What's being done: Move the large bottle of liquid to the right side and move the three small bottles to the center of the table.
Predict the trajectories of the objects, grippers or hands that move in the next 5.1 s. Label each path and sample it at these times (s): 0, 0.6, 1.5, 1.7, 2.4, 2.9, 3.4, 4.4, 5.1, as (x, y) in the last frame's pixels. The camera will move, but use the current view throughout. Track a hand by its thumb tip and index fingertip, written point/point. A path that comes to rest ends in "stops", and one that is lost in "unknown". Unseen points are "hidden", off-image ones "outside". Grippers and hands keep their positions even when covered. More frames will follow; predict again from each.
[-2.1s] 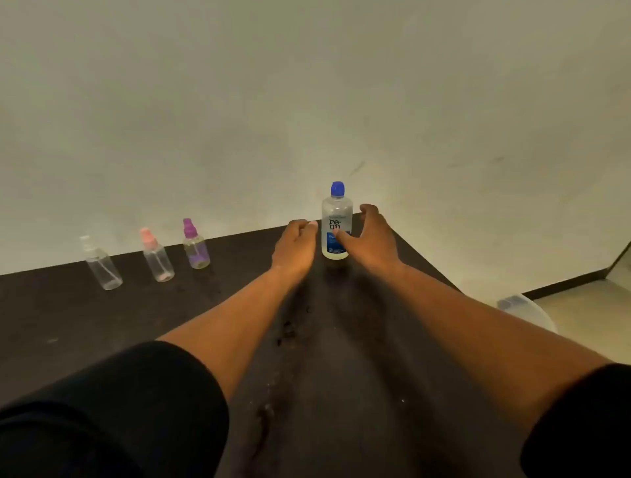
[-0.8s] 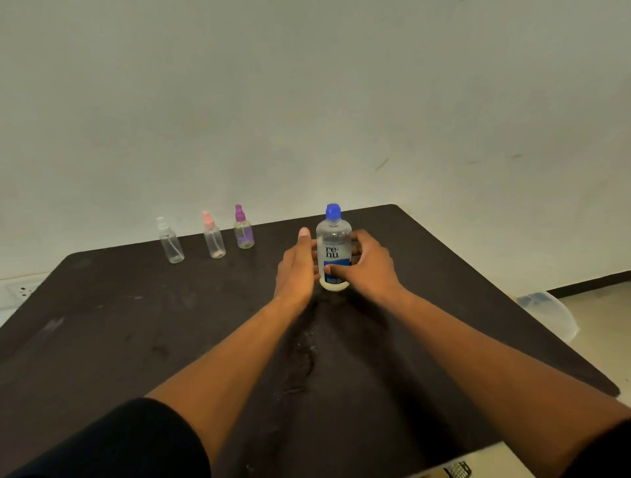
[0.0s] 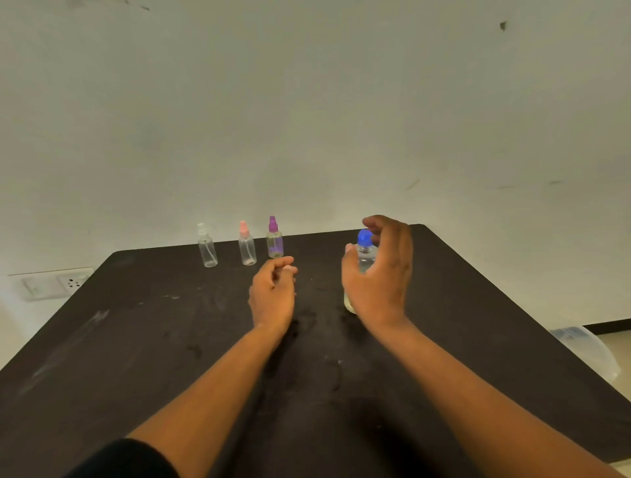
small bottle with purple label: (275, 244) (275, 244) (272, 246) (269, 260) (273, 309) stops
purple spray nozzle: (273, 224) (273, 224) (272, 229) (270, 239) (271, 285) stops
small clear bottle with pinkish base: (247, 250) (247, 250) (245, 256) (239, 272) (237, 314) stops
pink spray nozzle: (244, 229) (244, 229) (242, 236) (234, 250) (232, 290) stops
small plain clear bottle: (207, 252) (207, 252) (207, 252) (207, 252) (207, 252) (207, 252) (207, 252) (193, 264) (187, 327)
white spray nozzle: (202, 231) (202, 231) (202, 231) (202, 231) (202, 231) (202, 231) (202, 231) (185, 240) (179, 300)
left hand: (290, 266)/(297, 259) (251, 247)/(230, 235) (252, 254)/(243, 243) (244, 270)/(235, 255) (244, 316)/(233, 293) (189, 277)/(190, 266) (200, 249)/(182, 239) (197, 258)/(188, 252) (190, 327)/(184, 308)
right hand: (351, 246)/(366, 224) (271, 243)/(286, 222) (264, 246)/(272, 235) (260, 256)/(268, 242) (258, 310)/(268, 288) (262, 241)/(267, 236) (245, 290)/(239, 262) (250, 304)/(240, 274) (253, 306)/(242, 275)

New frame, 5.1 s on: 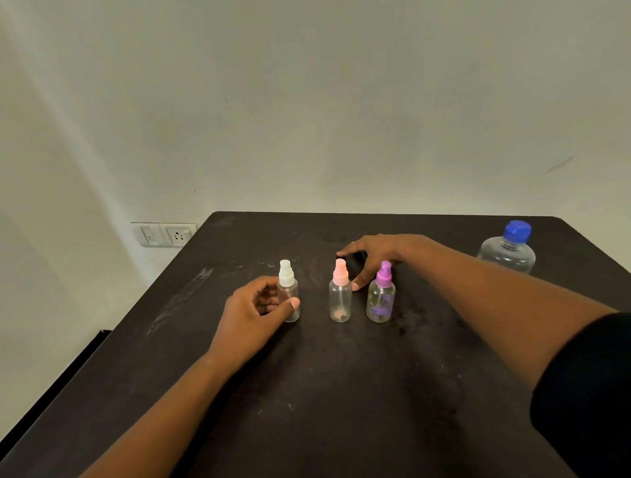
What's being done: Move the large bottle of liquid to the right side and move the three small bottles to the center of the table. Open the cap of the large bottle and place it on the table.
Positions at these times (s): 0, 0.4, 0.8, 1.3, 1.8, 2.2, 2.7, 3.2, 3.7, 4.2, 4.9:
large clear Renu bottle: (503, 261) (503, 261) (503, 261) (503, 277) (496, 277) stops
blue bottle cap: (517, 232) (517, 232) (516, 231) (516, 230) (515, 230) (519, 230) (515, 231) (515, 233) (517, 234) (521, 232) (528, 264)
left hand: (295, 303)/(290, 282) (283, 268)/(259, 234) (414, 270)/(406, 231) (518, 296)/(483, 246) (507, 295)/(483, 252) (510, 299)/(481, 256) (522, 291)/(484, 253) (513, 291)/(484, 256) stops
right hand: (352, 288)/(338, 252) (350, 254)/(349, 230) (449, 205)/(442, 197) (505, 231)/(516, 222) (513, 241)/(520, 219) (507, 227)/(514, 231) (510, 238)/(515, 228) (513, 238)/(516, 227) (521, 241)/(524, 230) (511, 242)/(525, 228) (518, 277)/(522, 262)

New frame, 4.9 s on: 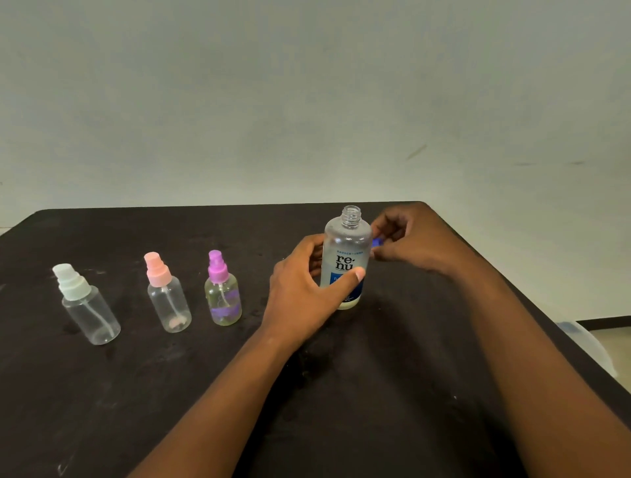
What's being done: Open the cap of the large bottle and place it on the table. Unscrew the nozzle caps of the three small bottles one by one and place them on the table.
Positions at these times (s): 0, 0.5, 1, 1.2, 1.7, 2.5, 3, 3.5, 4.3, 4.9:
blue bottle cap: (378, 242) (377, 286) stops
small bottle with purple label: (223, 301) (223, 301) (223, 301) (223, 299) (225, 296) (239, 303) stops
purple spray nozzle: (217, 266) (217, 266) (217, 266) (218, 264) (219, 259) (232, 265) stops
left hand: (359, 270)/(332, 238) (361, 268)/(328, 227) (336, 251)/(299, 196) (285, 244)/(254, 183) (229, 301)/(206, 237) (238, 289)/(241, 279) (241, 294)/(241, 274) (240, 294)/(241, 269) (237, 296)/(238, 274) (235, 300)/(239, 280)
right hand: (371, 257)/(372, 240) (370, 304)/(367, 280) (406, 138)/(414, 138) (338, 147)/(345, 147) (203, 266)/(204, 251) (236, 282)/(215, 259) (222, 279)/(226, 256) (226, 276)/(224, 247) (225, 281)/(223, 242) (215, 280)/(230, 248)

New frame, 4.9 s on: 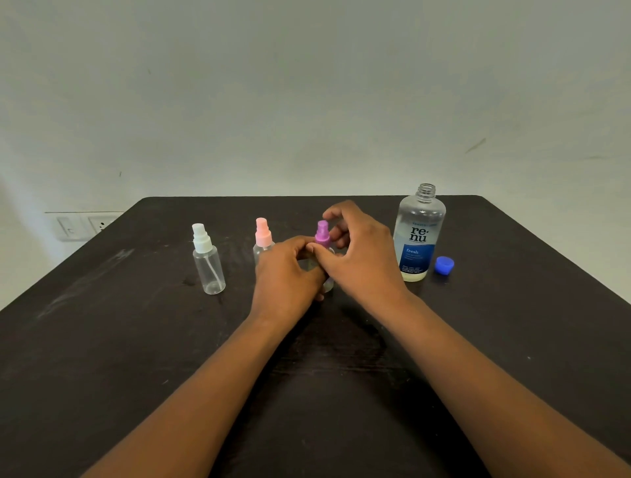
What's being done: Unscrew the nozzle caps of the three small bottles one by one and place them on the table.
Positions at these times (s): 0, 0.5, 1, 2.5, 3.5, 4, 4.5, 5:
purple spray nozzle: (322, 234) (323, 233) (358, 184) (332, 286) hidden hidden hidden (330, 296)
small clear bottle with pinkish base: (259, 255) (259, 255) (259, 255) (259, 255) (271, 272) (295, 243) (307, 241) (310, 237)
pink spray nozzle: (263, 232) (263, 232) (263, 232) (263, 232) (262, 230) (284, 207) (291, 202) (297, 198)
left hand: (320, 264)/(324, 248) (321, 263)/(324, 242) (347, 260)/(326, 239) (321, 254)/(309, 205) (264, 223)/(258, 216) (284, 204)/(286, 195) (293, 208)/(300, 207) (300, 213)/(299, 204)
right hand: (309, 244)/(322, 217) (315, 245)/(320, 215) (351, 190)/(378, 172) (315, 291)/(336, 257) (290, 258)/(293, 227) (282, 250)/(293, 231) (286, 246)/(303, 238) (291, 237)/(307, 225)

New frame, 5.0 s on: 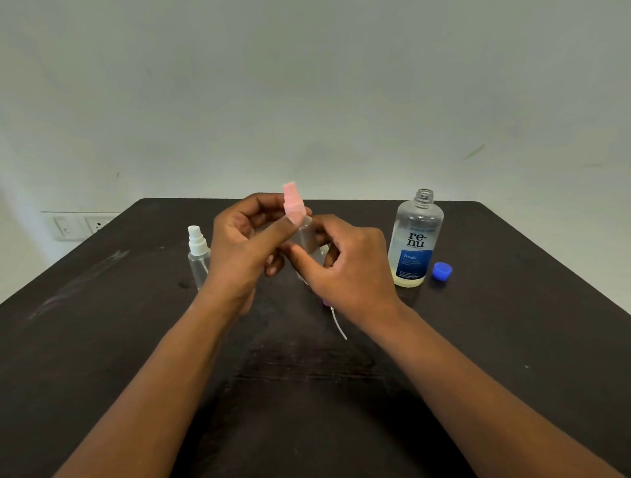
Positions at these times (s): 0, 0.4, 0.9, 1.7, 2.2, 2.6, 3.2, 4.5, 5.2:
small clear bottle with pinkish base: (306, 240) (303, 239) (296, 248) (292, 246) (291, 231) (250, 242) (237, 264) (229, 266) (216, 289)
pink spray nozzle: (294, 201) (290, 199) (278, 206) (219, 164) (242, 227) (263, 293) (260, 294) (259, 294) (259, 302)
left hand: (296, 216)/(295, 207) (296, 208)/(290, 204) (305, 211)/(272, 199) (235, 163)/(236, 158) (265, 227)/(234, 212) (284, 299)/(259, 287) (274, 296)/(254, 292) (270, 292)/(252, 288) (223, 253)/(182, 236)
right hand: (286, 240)/(304, 228) (282, 243)/(305, 226) (272, 253)/(298, 239) (271, 254)/(298, 237) (292, 225)/(313, 206) (256, 238)/(272, 210) (250, 259)/(266, 235) (248, 259)/(273, 231) (259, 232)/(268, 213)

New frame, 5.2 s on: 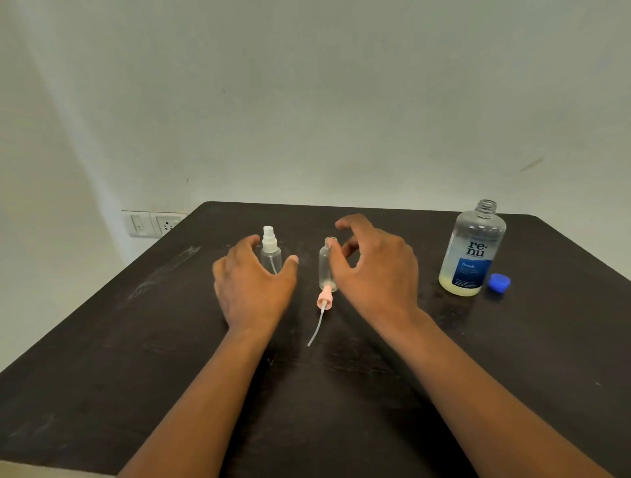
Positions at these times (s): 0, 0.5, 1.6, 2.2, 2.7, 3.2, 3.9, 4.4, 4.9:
small plain clear bottle: (271, 262) (275, 246) (325, 256) stops
white spray nozzle: (269, 239) (273, 213) (333, 226) (333, 221) (328, 226) (336, 228) (332, 226) (337, 225) (332, 223)
left hand: (291, 252)/(255, 236) (292, 229)/(273, 227) (334, 253)/(328, 235) (338, 254)/(326, 235) (336, 252)/(328, 233) (339, 258)/(329, 237) (339, 254)/(328, 233) (341, 253)/(327, 235) (334, 255)/(328, 235)
right hand: (330, 235)/(338, 218) (321, 230)/(332, 219) (320, 242)/(328, 223) (316, 236)/(335, 223) (325, 240)/(324, 220) (318, 242)/(336, 233) (320, 243)/(334, 227) (319, 238)/(336, 217) (314, 240)/(336, 214)

